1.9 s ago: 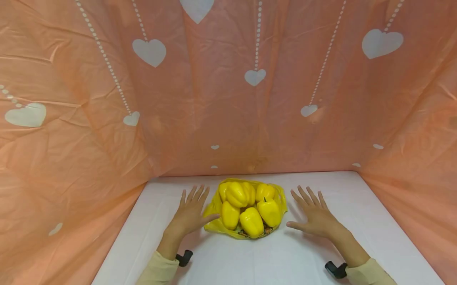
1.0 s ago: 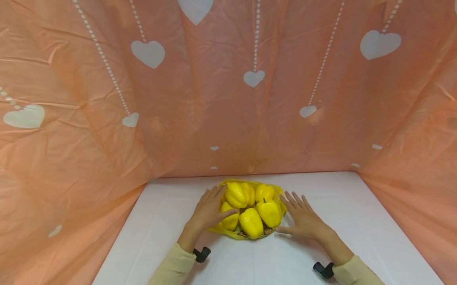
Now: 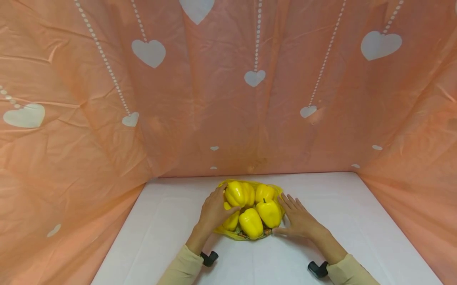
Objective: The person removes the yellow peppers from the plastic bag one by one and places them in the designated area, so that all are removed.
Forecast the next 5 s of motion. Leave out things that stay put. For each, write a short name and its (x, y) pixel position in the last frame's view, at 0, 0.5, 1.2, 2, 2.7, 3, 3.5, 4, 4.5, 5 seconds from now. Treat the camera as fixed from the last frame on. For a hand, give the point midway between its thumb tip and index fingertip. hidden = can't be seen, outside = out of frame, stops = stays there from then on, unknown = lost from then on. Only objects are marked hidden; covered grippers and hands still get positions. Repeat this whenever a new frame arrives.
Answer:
yellow bell pepper: (236, 194) (230, 190) (213, 189) (201, 189) (199, 191) (198, 193) stops
left hand: (230, 195) (226, 191) (208, 190) (194, 191) (192, 194) (191, 195) (191, 197) (192, 196) (191, 195) (200, 196)

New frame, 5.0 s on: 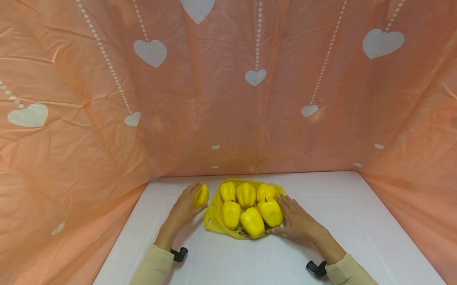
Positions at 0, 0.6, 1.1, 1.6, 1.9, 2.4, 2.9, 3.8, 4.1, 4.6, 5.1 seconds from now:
yellow bell pepper: (231, 215) (231, 215) (231, 215) (231, 214) (230, 213) (229, 212) (225, 208) (207, 202) (202, 200) (191, 196) (183, 193)
left hand: (201, 195) (221, 206) (226, 214) (226, 214) (226, 213) (224, 212) (219, 209) (202, 202) (196, 200) (183, 197) (174, 194)

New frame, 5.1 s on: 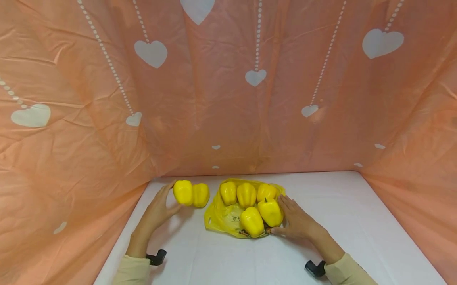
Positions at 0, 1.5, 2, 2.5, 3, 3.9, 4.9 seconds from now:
left hand: (175, 194) (174, 196) (176, 195) (177, 195) (176, 194) (195, 194) (225, 208)

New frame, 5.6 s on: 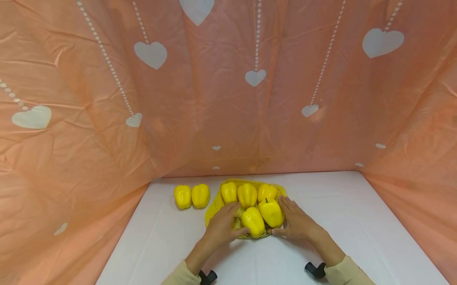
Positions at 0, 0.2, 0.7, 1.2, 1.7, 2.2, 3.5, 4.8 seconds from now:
yellow bell pepper: (253, 222) (253, 222) (253, 222) (253, 221) (253, 221) (249, 220) (226, 210) (191, 198)
left hand: (243, 217) (245, 220) (248, 222) (249, 223) (249, 222) (245, 222) (221, 211) (184, 201)

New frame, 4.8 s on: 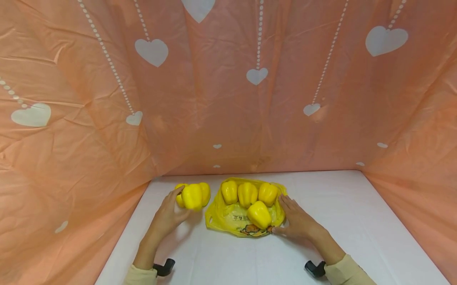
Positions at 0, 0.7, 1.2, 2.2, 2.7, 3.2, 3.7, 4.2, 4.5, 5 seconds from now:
yellow bell pepper: (192, 196) (175, 194) (166, 191) (166, 195) stops
left hand: (184, 199) (167, 196) (160, 193) unknown

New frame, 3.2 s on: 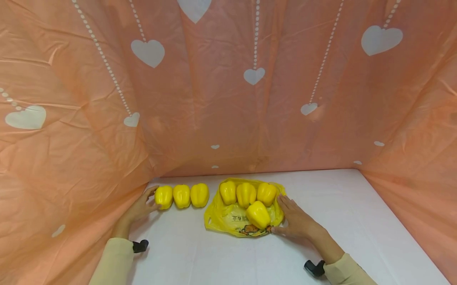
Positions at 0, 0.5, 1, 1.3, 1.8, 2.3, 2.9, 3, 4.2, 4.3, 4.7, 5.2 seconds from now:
left hand: (158, 197) (157, 198) (157, 198) (158, 198) (157, 198) (167, 195) (189, 195) (194, 196) (238, 212) (240, 213) (248, 217) (253, 216)

